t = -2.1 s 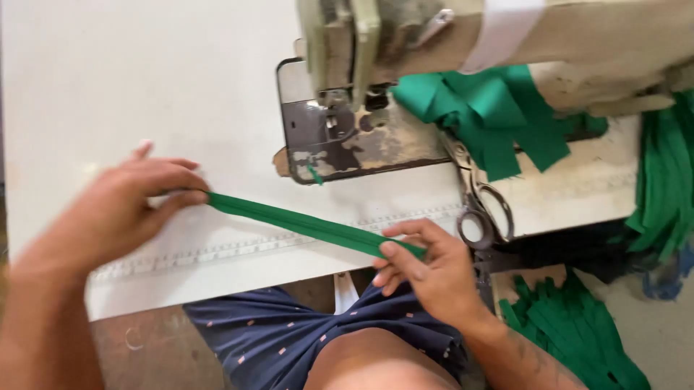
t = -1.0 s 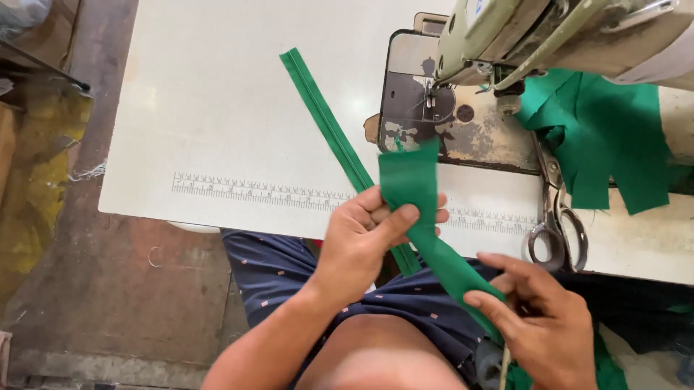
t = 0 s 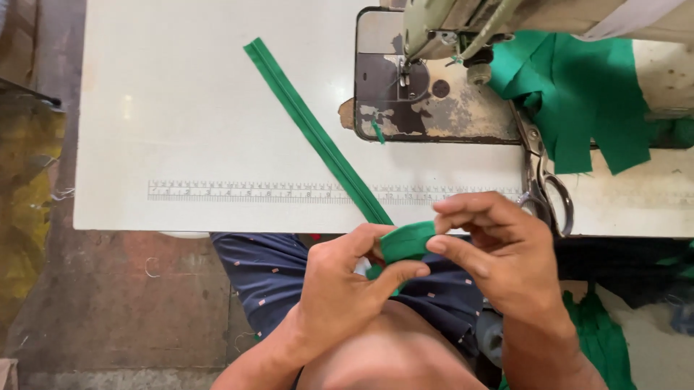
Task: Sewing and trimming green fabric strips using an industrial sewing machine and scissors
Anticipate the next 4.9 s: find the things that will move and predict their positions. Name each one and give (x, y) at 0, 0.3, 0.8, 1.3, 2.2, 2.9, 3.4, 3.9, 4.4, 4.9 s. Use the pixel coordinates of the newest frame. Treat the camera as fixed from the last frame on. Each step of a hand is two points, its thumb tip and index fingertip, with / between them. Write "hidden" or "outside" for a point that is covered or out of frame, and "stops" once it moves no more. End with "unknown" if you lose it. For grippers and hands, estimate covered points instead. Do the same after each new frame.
green fabric strip: (407, 243) (403, 238) (414, 235) (415, 228) (418, 247) (370, 209) (388, 221) (389, 232) (345, 193) (344, 182)
left hand: (425, 269)/(397, 239) (425, 266)/(397, 221) (395, 240)/(406, 229) (404, 244)/(403, 226) (424, 242)/(420, 228) (323, 137)/(328, 152) (353, 147)/(358, 157) (344, 140)/(343, 153) (284, 117)/(280, 128) (283, 103)/(280, 119)
right hand: (429, 244)/(440, 206) (424, 242)/(426, 232) (422, 246)/(424, 232) (414, 247)/(418, 232) (427, 233)/(430, 229) (399, 272)/(419, 258) (422, 271)/(388, 278) (419, 285)/(401, 298) (405, 260)/(406, 272) (399, 257)/(409, 260)

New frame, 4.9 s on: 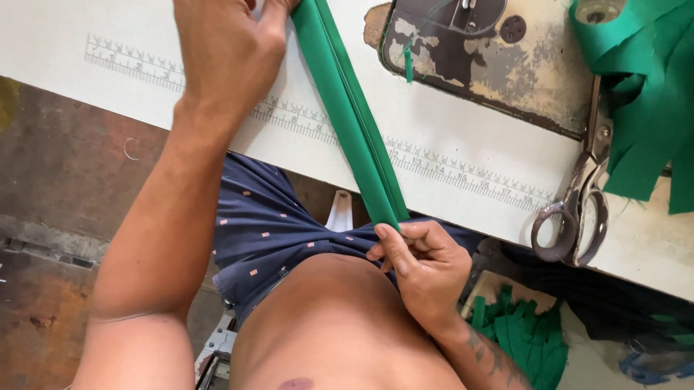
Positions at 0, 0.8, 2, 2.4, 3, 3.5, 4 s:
green zipper: (358, 97) (358, 97) (399, 42) (456, 77) (463, 71) (468, 68) (476, 59)
green fabric strip: (345, 119) (340, 119) (352, 118) (403, 148) (409, 147) (415, 135) (423, 122)
left hand: outside/(284, 2) outside (390, 66)/outside (439, 92)/(452, 20) (441, 96)/(450, 17) (446, 81)/(461, 2) (456, 62)/outside
right hand: (382, 231)/(392, 237) (385, 227)/(388, 235) (440, 89)/(474, 27) (416, 120)/(449, 52) (410, 118)/(443, 50) (421, 104)/(456, 38) (432, 90)/(464, 21)

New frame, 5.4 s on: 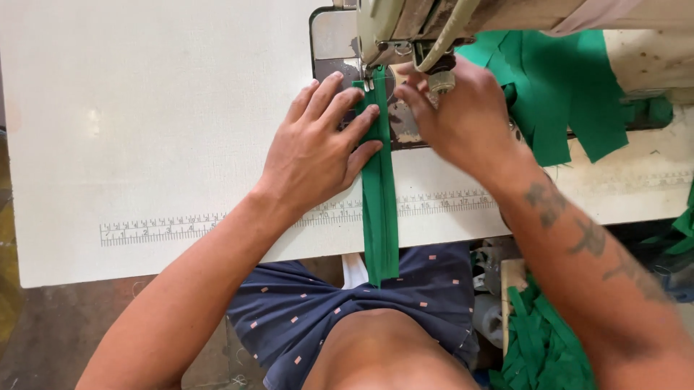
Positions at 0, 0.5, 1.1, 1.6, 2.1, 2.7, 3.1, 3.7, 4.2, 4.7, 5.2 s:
green zipper: (385, 163) (387, 152) (386, 159) (385, 158) (384, 161) (383, 159) (377, 162) (382, 155) (382, 152) stops
left hand: (380, 144)/(374, 106) (381, 144)/(376, 108) (380, 147)/(376, 108) (379, 152)/(374, 109) (377, 150)/(376, 113) (375, 152)/(374, 121) (356, 228)/(341, 211) (387, 279)/(366, 297) (346, 199)/(339, 176) (379, 201)/(376, 166) (375, 198)/(370, 165)
right hand: (395, 93)/(404, 86) (395, 81)/(397, 81) (637, 135)/(657, 107) (630, 144)/(666, 103) (436, 106)/(460, 98) (427, 61)/(416, 67) (569, 160)/(582, 143) (387, 246)/(385, 249) (377, 259)/(378, 267) (379, 259)/(381, 276) (374, 267)/(375, 284)

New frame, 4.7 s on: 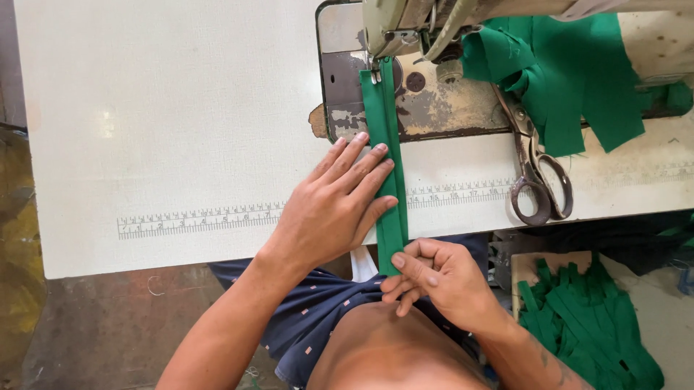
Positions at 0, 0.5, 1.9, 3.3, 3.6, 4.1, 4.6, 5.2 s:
green zipper: (395, 146) (396, 145) (394, 127) (388, 93) (393, 100) (394, 108) stops
green fabric strip: (384, 177) (384, 173) (381, 169) (374, 116) (379, 112) (379, 114) stops
left hand: (395, 199)/(391, 164) (390, 196)/(385, 164) (385, 187)/(381, 136) (377, 93)/(366, 22) (368, 179)/(369, 132) (373, 215)/(377, 195) (369, 214)/(376, 200) (369, 214)/(374, 202)
right hand: (394, 257)/(396, 274) (390, 264)/(391, 281) (380, 212)/(382, 160) (380, 168)/(373, 130) (381, 243)/(380, 193) (402, 229)/(407, 182) (390, 242)/(387, 199) (394, 245)/(387, 214)

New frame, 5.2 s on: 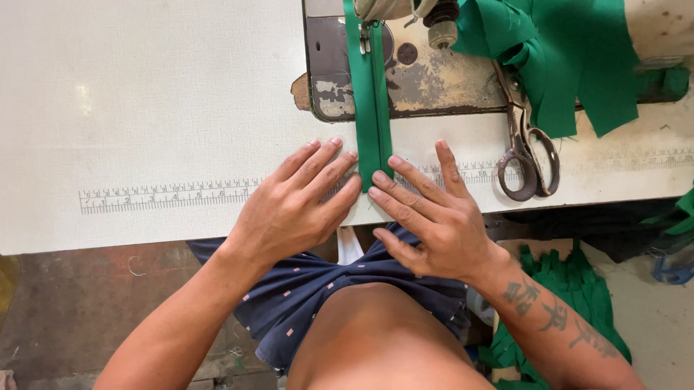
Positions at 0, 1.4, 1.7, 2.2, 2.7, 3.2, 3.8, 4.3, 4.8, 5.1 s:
left hand: (350, 193)/(356, 180) (371, 213)/(374, 183) (357, 141)/(359, 131) (370, 142)/(370, 102) (375, 139)/(368, 99) (378, 145)/(368, 100) (375, 146)/(369, 98) (379, 149)/(369, 103) (369, 150)/(360, 94) (367, 152)/(362, 98)
right hand: (375, 226)/(368, 193) (382, 210)/(375, 175) (375, 214)/(372, 187) (395, 191)/(394, 169) (370, 189)/(387, 213) (371, 178)/(389, 198) (370, 182)/(391, 200) (362, 161)/(377, 137) (361, 179)/(363, 133) (360, 175)/(362, 136)

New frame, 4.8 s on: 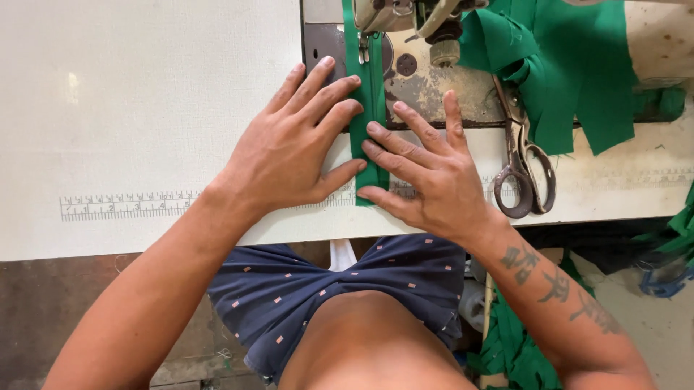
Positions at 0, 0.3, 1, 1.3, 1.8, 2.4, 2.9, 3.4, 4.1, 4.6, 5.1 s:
green zipper: (377, 90) (378, 87) (372, 55) (373, 49) (375, 59) (370, 56) (352, 7) outside outside outside outside
green fabric strip: (362, 100) (363, 97) (358, 62) (352, 49) (354, 59) (351, 52) (343, 9) outside outside outside outside
left hand: (366, 162)/(359, 104) (364, 164)/(361, 108) (358, 123)/(352, 57) (358, 157)/(363, 125) (359, 170)/(356, 141) unknown
right hand: (357, 190)/(361, 144) (356, 186)/(360, 147) (358, 151)/(356, 107) (365, 181)/(361, 140) (368, 178)/(365, 137) (365, 169)/(362, 135) (366, 131)/(357, 90) (567, 128)/(614, 82) (689, 109)/outside (633, 103)/(671, 68) (536, 143)/(560, 115)

